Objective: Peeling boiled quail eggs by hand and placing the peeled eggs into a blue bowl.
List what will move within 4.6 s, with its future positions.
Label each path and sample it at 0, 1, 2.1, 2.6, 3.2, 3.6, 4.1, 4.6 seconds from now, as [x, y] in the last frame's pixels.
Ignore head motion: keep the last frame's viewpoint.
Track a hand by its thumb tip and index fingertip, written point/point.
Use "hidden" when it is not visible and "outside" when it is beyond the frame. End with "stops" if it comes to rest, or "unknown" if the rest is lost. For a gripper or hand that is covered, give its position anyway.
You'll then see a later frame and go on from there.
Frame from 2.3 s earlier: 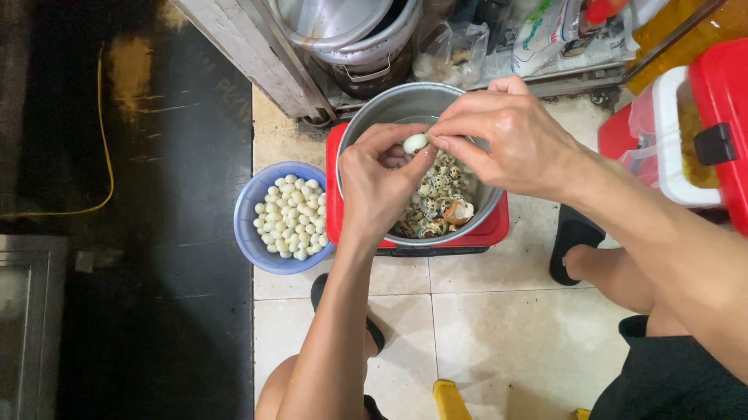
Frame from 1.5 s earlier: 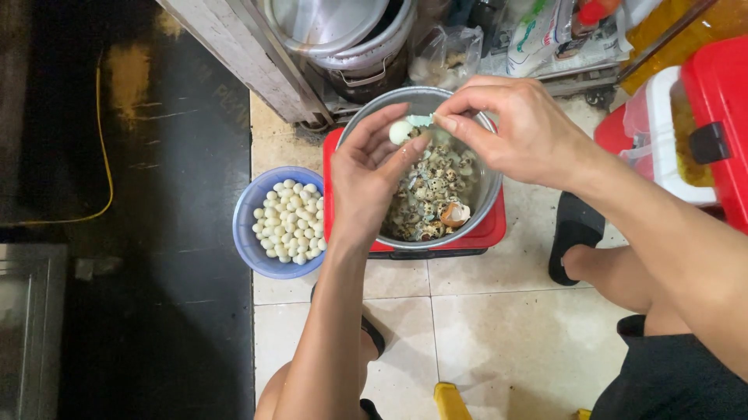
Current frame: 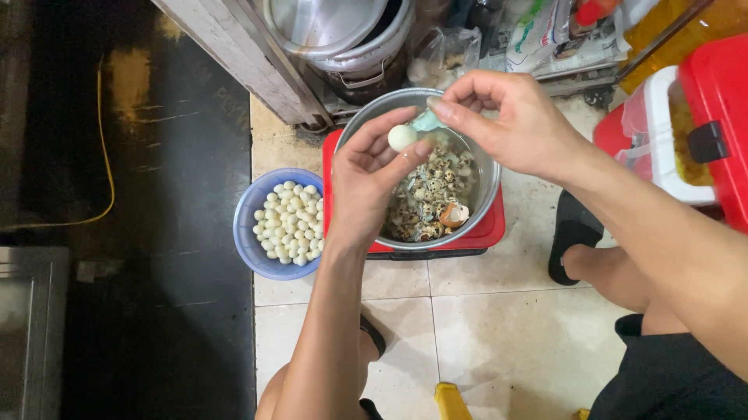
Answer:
quail egg: [402, 138] [403, 139] [397, 133] [404, 145] [429, 130] [411, 143] hidden hidden
left hand: [422, 147]/[414, 115] [390, 128]/[399, 115] [383, 130]/[391, 110] [382, 119]/[411, 131] [383, 131]/[371, 126] [421, 134]/[403, 128] [314, 178]/[303, 162] [400, 142]/[395, 138]
right hand: [437, 116]/[438, 116] [425, 147]/[420, 121] [442, 113]/[436, 106] [408, 164]/[394, 128] [422, 142]/[439, 128] [429, 153]/[415, 135] [447, 180]/[446, 169] [439, 160]/[435, 138]

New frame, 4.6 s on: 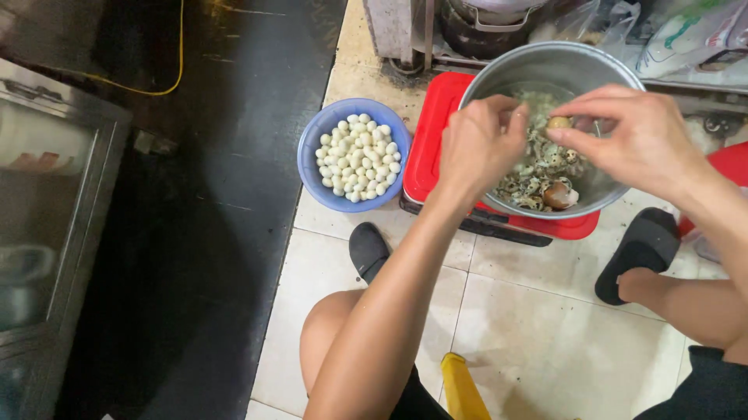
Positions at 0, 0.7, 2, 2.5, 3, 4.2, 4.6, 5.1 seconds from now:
quail egg: [560, 124] [574, 99] [575, 108] [573, 102] [573, 105] [549, 90] [555, 99] [561, 100]
left hand: [522, 107]/[511, 102] [555, 96]/[572, 87] [560, 95]/[568, 93] [557, 94]/[559, 84] [554, 99]/[563, 84] [568, 107]/[557, 78] [567, 115]/[564, 83] [574, 119]/[572, 81]
right hand: [553, 140]/[555, 114] [593, 108]/[598, 94] [617, 101]/[613, 91] [600, 112]/[597, 99] [616, 100]/[611, 89] [602, 110]/[604, 98] [594, 113]/[592, 96] [607, 104]/[606, 94]

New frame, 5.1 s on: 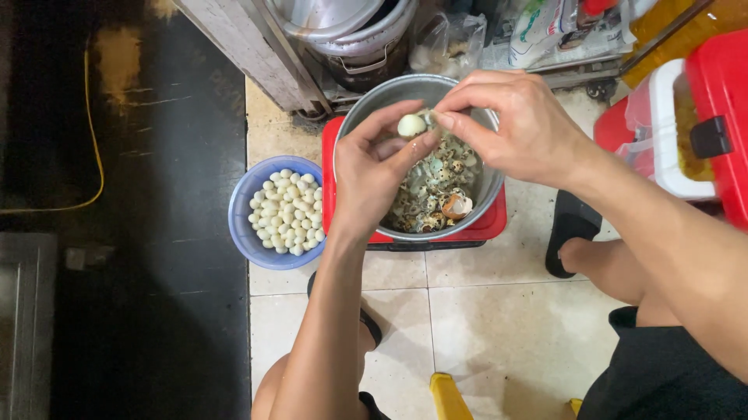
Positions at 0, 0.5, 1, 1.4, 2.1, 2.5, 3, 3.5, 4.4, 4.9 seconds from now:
quail egg: [411, 126] [400, 127] [404, 138] [364, 140] hidden hidden hidden hidden hidden hidden
left hand: [428, 139]/[420, 106] [407, 128]/[406, 104] [394, 127]/[399, 105] [379, 126]/[379, 125] [303, 161]/[290, 159] [415, 143]/[398, 129] [415, 136]/[403, 127] [405, 135]/[391, 128] [408, 125]/[420, 111] [405, 118]/[406, 122]
right hand: [444, 122]/[443, 113] [450, 109]/[447, 99] [455, 99]/[455, 88] [453, 109]/[457, 99] [482, 157]/[480, 154] [464, 184]/[460, 172] [434, 157]/[411, 142] [438, 199]/[441, 190] [431, 126]/[425, 107] [486, 172]/[478, 159]

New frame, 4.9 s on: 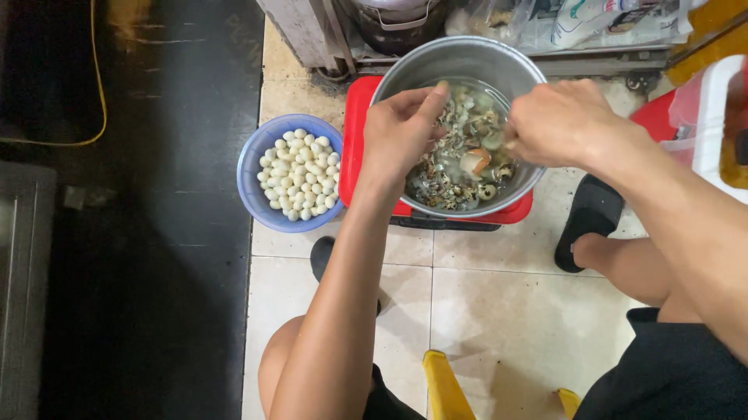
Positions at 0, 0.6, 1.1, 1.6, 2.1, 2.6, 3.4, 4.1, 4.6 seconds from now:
quail egg: [474, 87] [475, 85] [465, 74] [461, 83] [460, 86] [467, 87] [468, 89] [458, 87] [459, 92]
left hand: [442, 87]/[439, 94] [451, 83]/[469, 81] [441, 67]/[463, 79] [437, 67]/[460, 74] [442, 70]/[452, 91] [442, 83]/[460, 71] [446, 94]/[456, 71] [443, 85]/[449, 66] [446, 98]/[451, 69]
right hand: [515, 157]/[508, 142] [478, 99]/[474, 72] [475, 87]/[471, 61] [488, 67]/[479, 60] [493, 84]/[486, 74] [508, 66]/[504, 56] [503, 80]/[498, 67] [493, 96]/[484, 76] [501, 84]/[495, 73]

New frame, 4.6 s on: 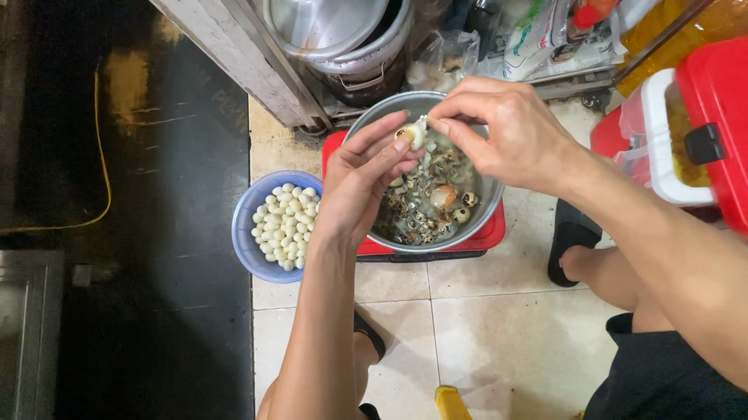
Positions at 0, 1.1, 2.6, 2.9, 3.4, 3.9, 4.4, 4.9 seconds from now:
quail egg: [410, 136] [406, 144] [403, 147] [398, 141] [401, 144] [402, 141] [385, 137] [399, 141]
left hand: [400, 143]/[403, 116] [424, 154]/[409, 131] [422, 151]/[407, 134] [419, 147]/[407, 123] [418, 148]/[408, 131] [418, 150]/[410, 120] [398, 147]/[389, 110] [415, 148]/[408, 123]
right hand: [443, 127]/[437, 118] [435, 139]/[431, 130] [429, 148]/[426, 140] [433, 139]/[428, 129] [427, 147]/[422, 137] [435, 136]/[432, 127] [447, 125]/[442, 115] [422, 145]/[418, 131]

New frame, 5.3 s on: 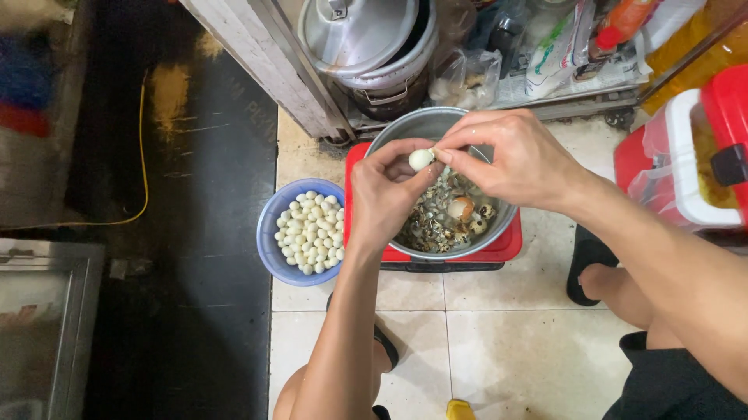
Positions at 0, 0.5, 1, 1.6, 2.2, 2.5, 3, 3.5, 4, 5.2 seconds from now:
quail egg: [422, 159] [403, 151] [417, 156] [394, 154] [413, 160] [411, 152] [410, 151] [409, 159] [434, 134] [441, 140]
left hand: [439, 166]/[432, 146] [423, 159]/[416, 132] [431, 165]/[425, 141] [405, 160]/[397, 137] [431, 167]/[423, 138] [423, 162]/[414, 138] [425, 159]/[414, 131] [422, 167]/[413, 141] [431, 144]/[436, 140] [431, 132]/[435, 126]
right hand: [445, 158]/[440, 150] [454, 150]/[454, 141] [443, 157]/[441, 146] [453, 153]/[446, 137] [428, 152]/[425, 142] [440, 136]/[439, 135] [429, 145]/[425, 138] [440, 162]/[434, 148] [469, 109]/[467, 117] [463, 148]/[457, 138]

